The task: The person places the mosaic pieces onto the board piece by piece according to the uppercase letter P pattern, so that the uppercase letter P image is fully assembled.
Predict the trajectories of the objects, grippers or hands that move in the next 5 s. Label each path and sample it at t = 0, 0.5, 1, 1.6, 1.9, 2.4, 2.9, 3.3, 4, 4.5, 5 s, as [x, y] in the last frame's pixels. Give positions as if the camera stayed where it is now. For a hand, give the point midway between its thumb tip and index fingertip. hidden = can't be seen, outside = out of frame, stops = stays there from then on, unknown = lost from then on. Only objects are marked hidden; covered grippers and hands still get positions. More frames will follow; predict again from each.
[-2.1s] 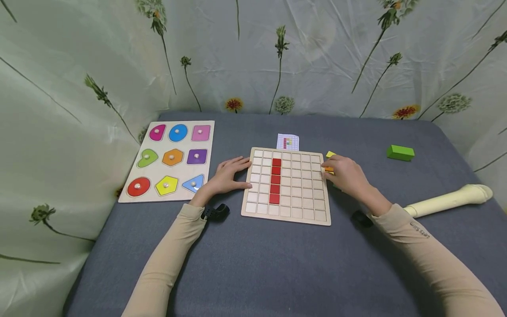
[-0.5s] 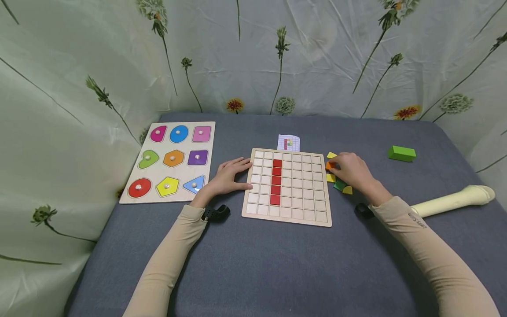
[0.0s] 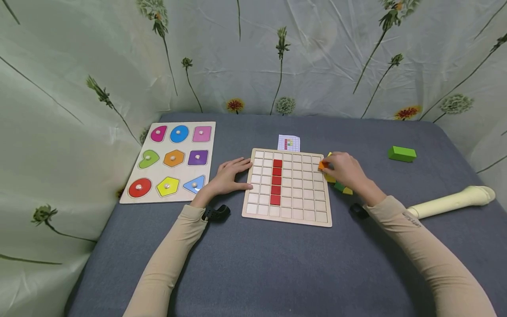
orange square mosaic tile: [322, 166] [313, 165] [299, 164] [291, 165] stops
right hand: [321, 167] [310, 166] [297, 164] [288, 166] [285, 166] [285, 167] [295, 166] [308, 168] [328, 174] [336, 181] [338, 187]

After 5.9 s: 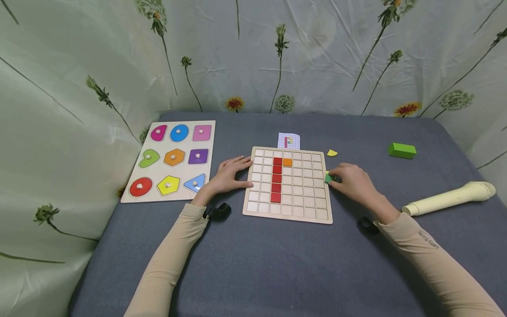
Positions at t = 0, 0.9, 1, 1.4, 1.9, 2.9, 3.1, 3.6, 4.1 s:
green square mosaic tile: [329, 179] [307, 178] [304, 178] [298, 178] [291, 179] [287, 179] stops
right hand: [328, 179] [305, 180] [303, 180] [295, 179] [289, 181] [287, 183] [289, 180] [302, 171] [319, 161]

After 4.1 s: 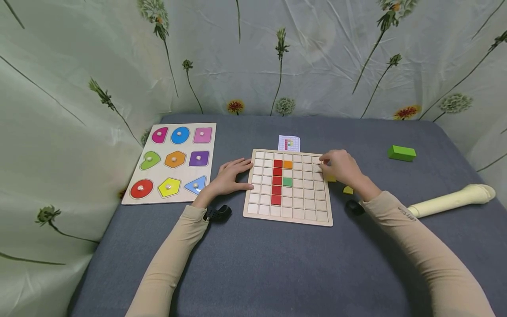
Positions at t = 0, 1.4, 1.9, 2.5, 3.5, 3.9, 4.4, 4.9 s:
yellow quarter-circle mosaic tile: hidden [329, 156] [330, 158] [324, 158] [308, 163] [301, 164] [298, 165] [296, 165]
right hand: [319, 163] [327, 156] [329, 159] [323, 158] [304, 163] [298, 166] [294, 166] [294, 165]

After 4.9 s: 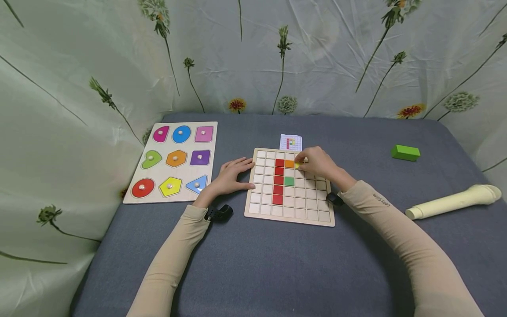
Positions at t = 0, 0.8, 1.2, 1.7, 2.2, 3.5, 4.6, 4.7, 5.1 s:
yellow square mosaic tile: [333, 178] [333, 178] [333, 178] [333, 178] [333, 177] [331, 174] [310, 174] [309, 174] [302, 174]
right hand: [296, 165] [303, 162] [316, 164] [329, 170] [331, 175] [330, 176] [308, 175] [306, 175] [301, 175]

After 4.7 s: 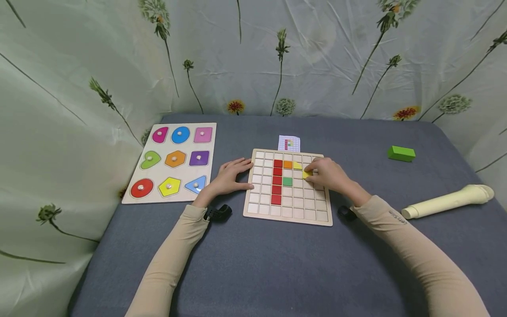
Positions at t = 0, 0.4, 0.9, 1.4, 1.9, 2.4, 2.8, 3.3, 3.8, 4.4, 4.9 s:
yellow quarter-circle mosaic tile: [347, 190] [347, 190] [347, 190] [347, 190] [347, 190] [347, 190] [351, 191] [354, 197] [353, 200] [354, 199] [350, 195]
right hand: [304, 175] [299, 175] [294, 175] [307, 173] [322, 181] [343, 189] [346, 193] [351, 198] [351, 202] [350, 203] [345, 200]

